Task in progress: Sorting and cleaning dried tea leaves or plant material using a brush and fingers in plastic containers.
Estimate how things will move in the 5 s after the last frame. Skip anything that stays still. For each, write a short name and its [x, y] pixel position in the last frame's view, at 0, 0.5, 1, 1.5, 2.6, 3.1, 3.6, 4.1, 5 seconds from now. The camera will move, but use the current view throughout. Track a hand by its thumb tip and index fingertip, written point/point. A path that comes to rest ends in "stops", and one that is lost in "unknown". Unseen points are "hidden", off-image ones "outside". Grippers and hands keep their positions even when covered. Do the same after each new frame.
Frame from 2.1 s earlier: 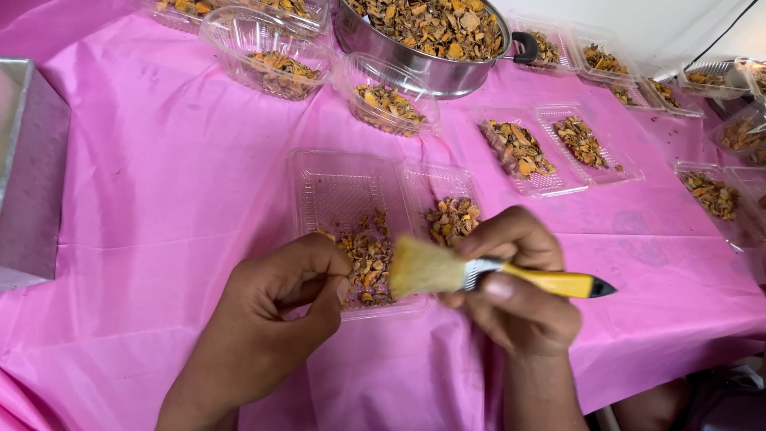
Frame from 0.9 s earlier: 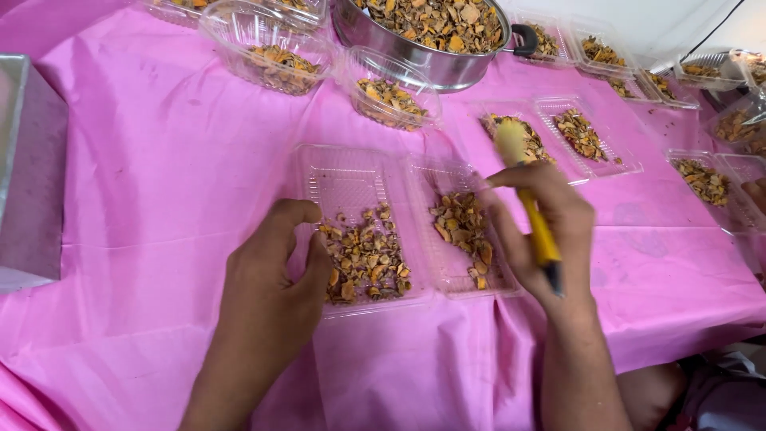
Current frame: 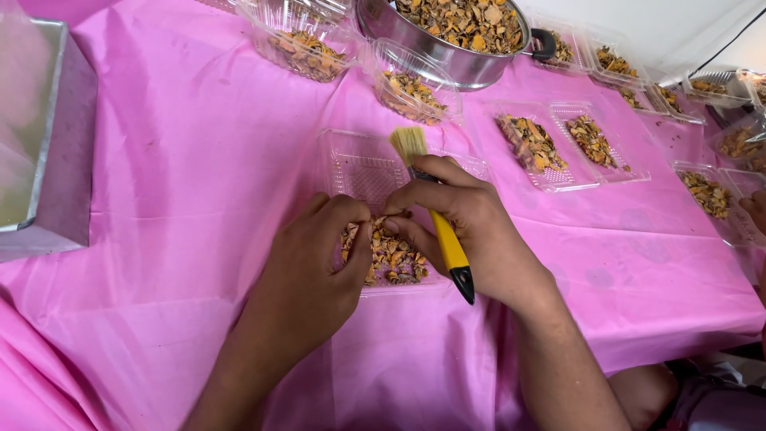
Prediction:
yellow-handled paintbrush: [437, 217] [494, 274] [459, 277] [479, 285] [463, 286] [487, 289] [518, 290] [486, 306] [480, 253]
left hand: [367, 233]/[370, 230] [361, 227]/[361, 239] [350, 226]/[358, 237] [349, 223]/[354, 246] [363, 221]/[369, 243] [355, 216]/[349, 252] [356, 219]/[351, 252] [361, 231]/[347, 268] [357, 234]/[338, 268]
right hand: [387, 219]/[386, 216] [451, 258]/[465, 202] [430, 263]/[425, 246] [446, 275]/[446, 243] [434, 272]/[426, 244] [460, 260]/[456, 241] [488, 265]/[495, 237] [450, 294]/[444, 267] [446, 243]/[438, 228]

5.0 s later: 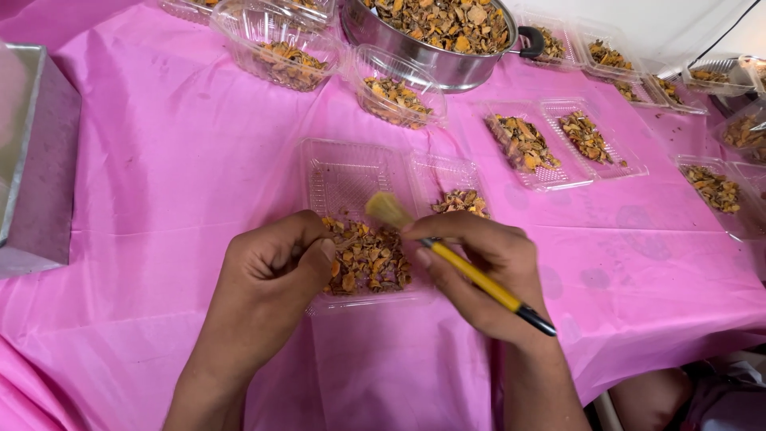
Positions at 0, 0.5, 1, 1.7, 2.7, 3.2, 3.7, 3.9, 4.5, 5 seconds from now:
yellow-handled paintbrush: [455, 260] [477, 294] [477, 279] [482, 293] [482, 228] [473, 242] [413, 246] [414, 240] [380, 233] [393, 238]
brown dried plant chip: [341, 242] [340, 243] [348, 238] [358, 236] hidden hidden hidden hidden hidden hidden
left hand: [330, 244]/[309, 280] [330, 250]/[296, 282] [336, 242]/[323, 277] [347, 247]/[352, 258] [338, 239]/[342, 245] [325, 245]/[335, 245] [324, 247]/[335, 243] [323, 243]/[335, 237] [308, 241]/[328, 238] [318, 243]/[335, 229]
right hand: [420, 251]/[411, 235] [445, 312]/[432, 284] [431, 265]/[419, 251] [446, 266]/[433, 251] [434, 221]/[426, 217] [431, 269]/[411, 225] [368, 259]/[377, 262] [364, 252]/[365, 244] [344, 240]/[343, 244] [355, 241]/[347, 237]

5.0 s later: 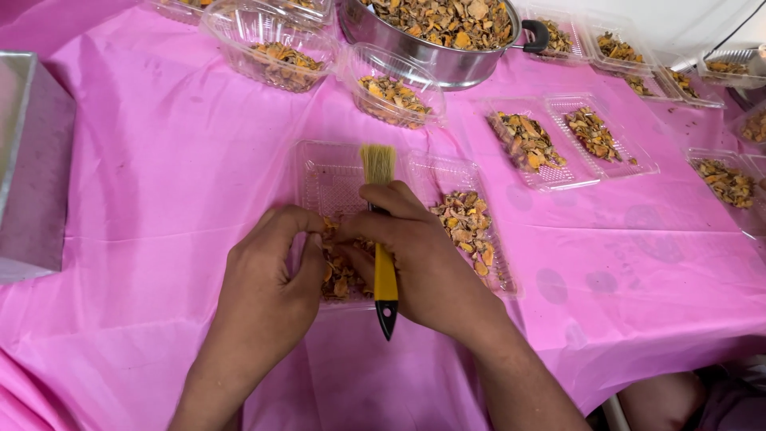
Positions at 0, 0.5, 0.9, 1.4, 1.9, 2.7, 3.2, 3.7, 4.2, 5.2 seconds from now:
yellow-handled paintbrush: [383, 243] [402, 237] [409, 249] [439, 270] [427, 284] [456, 280] [431, 271] [450, 277] [460, 250] [425, 252]
brown dried plant chip: [329, 229] [339, 224] [340, 231] [337, 226] [327, 225] [334, 225] [326, 225] [321, 224] [326, 227] [340, 245]
left hand: [308, 247]/[325, 233] [318, 246]/[330, 233] [337, 244]/[337, 254] [326, 235]/[331, 255] [316, 238]/[338, 238] [322, 231]/[321, 262] [323, 230]/[333, 247] [314, 231]/[321, 255] [316, 232]/[312, 269] [335, 258]/[336, 280]
right hand: [344, 247]/[335, 243] [362, 233]/[356, 218] [362, 249]/[360, 235] [399, 249]/[379, 233] [389, 275]/[380, 250] [418, 261]/[404, 239] [387, 262]/[387, 244] [402, 272]/[406, 241] [415, 225]/[421, 218] [384, 238]/[373, 231]

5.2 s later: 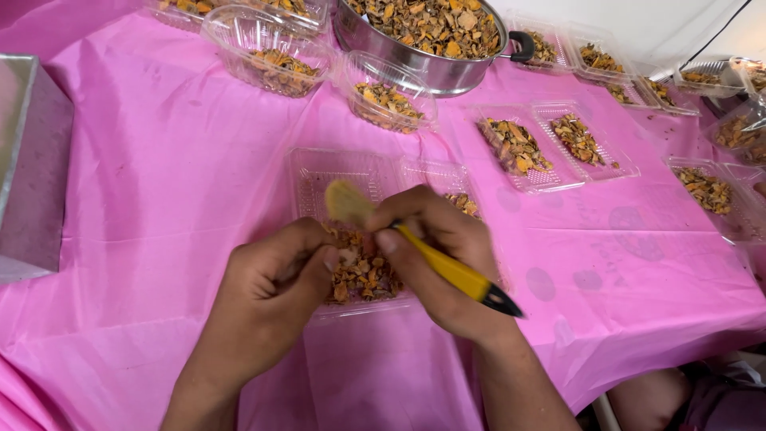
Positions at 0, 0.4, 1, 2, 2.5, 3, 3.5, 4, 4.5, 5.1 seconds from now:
yellow-handled paintbrush: [421, 247] [457, 278] [426, 298] [440, 300] [411, 241] [501, 222] [448, 245] [414, 250] [463, 223] [453, 234]
brown dried plant chip: [339, 243] [323, 231] [312, 219] [319, 216] [355, 234] hidden hidden hidden hidden hidden
orange dried plant chip: hidden hidden hidden hidden hidden hidden hidden hidden [403, 237] [385, 248]
left hand: [334, 255]/[335, 276] [312, 236]/[310, 265] [297, 220]/[314, 238] [305, 221]/[322, 241] [335, 247]/[356, 241] [306, 240]/[324, 224] [301, 245]/[325, 234] [302, 246]/[327, 245] [351, 257]/[354, 240] [367, 265]/[375, 248]
right hand: [383, 234]/[372, 227] [408, 266]/[402, 240] [390, 277]/[372, 258] [397, 277]/[390, 251] [350, 243]/[351, 229] [478, 209]/[450, 204] [406, 254]/[402, 260] [446, 257]/[402, 261] [404, 233]/[408, 238] [398, 241]/[406, 245]

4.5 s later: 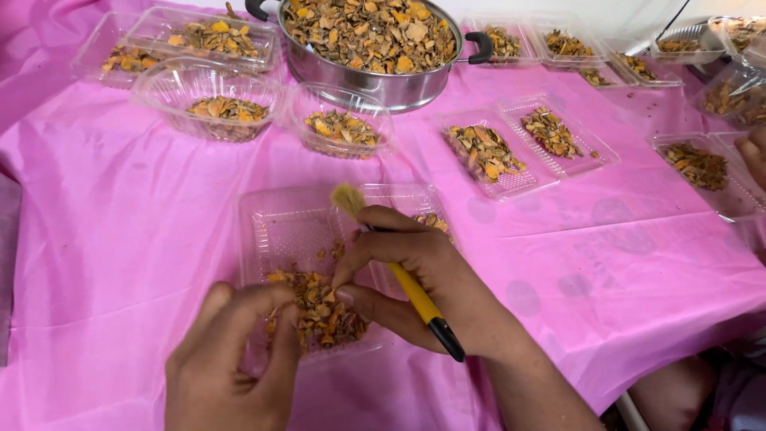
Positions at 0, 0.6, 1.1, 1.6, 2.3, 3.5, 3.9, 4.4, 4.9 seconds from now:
yellow-handled paintbrush: [396, 269] [385, 284] [380, 291] [387, 332] [355, 318] [344, 331] [365, 366] [316, 325] [462, 265]
orange dried plant chip: [332, 295] [323, 303] [292, 305] [266, 301] [282, 306] [269, 294] [263, 286] [266, 306] hidden
left hand: [296, 312]/[297, 294] [315, 318]/[321, 299] [288, 327]/[280, 345] [264, 313]/[256, 335] [282, 314]/[278, 337] [264, 307]/[255, 333] [257, 301]/[254, 322] [271, 319]/[272, 326] [266, 306]/[274, 295]
right hand: [333, 290]/[339, 294] [325, 301]/[334, 303] [341, 278]/[327, 274] [349, 327]/[338, 295] [315, 307]/[289, 297] [317, 317]/[290, 281] [334, 351]/[324, 319] [254, 321]/[253, 313] [434, 249]/[410, 241]

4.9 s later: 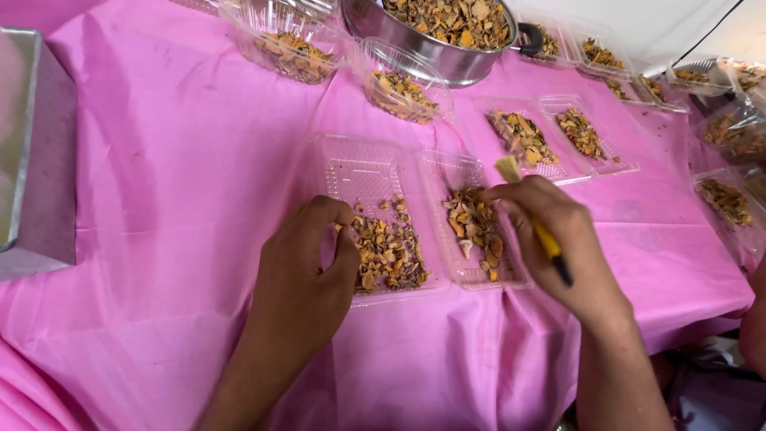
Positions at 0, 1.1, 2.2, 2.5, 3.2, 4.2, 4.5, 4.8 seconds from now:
yellow-handled paintbrush: [536, 225] [392, 249] [452, 231] [459, 231] [444, 249] [493, 294] [431, 259] [454, 250]
orange dried plant chip: hidden hidden [385, 232] [388, 236] [376, 239] [357, 237] [366, 234] [381, 233]
left hand: [345, 240]/[353, 230] [330, 234]/[349, 238] [377, 249]/[384, 245] [377, 249]/[385, 248] [373, 253]/[369, 262] [348, 245]/[344, 258] [357, 244]/[354, 255] [371, 243]/[375, 247]
right hand: [510, 208]/[485, 199] [351, 272]/[366, 266] [393, 230]/[394, 229] [396, 235]/[402, 241] [385, 235]/[385, 235] [439, 263]/[421, 267] [379, 247]/[380, 223] [399, 238]/[391, 229]

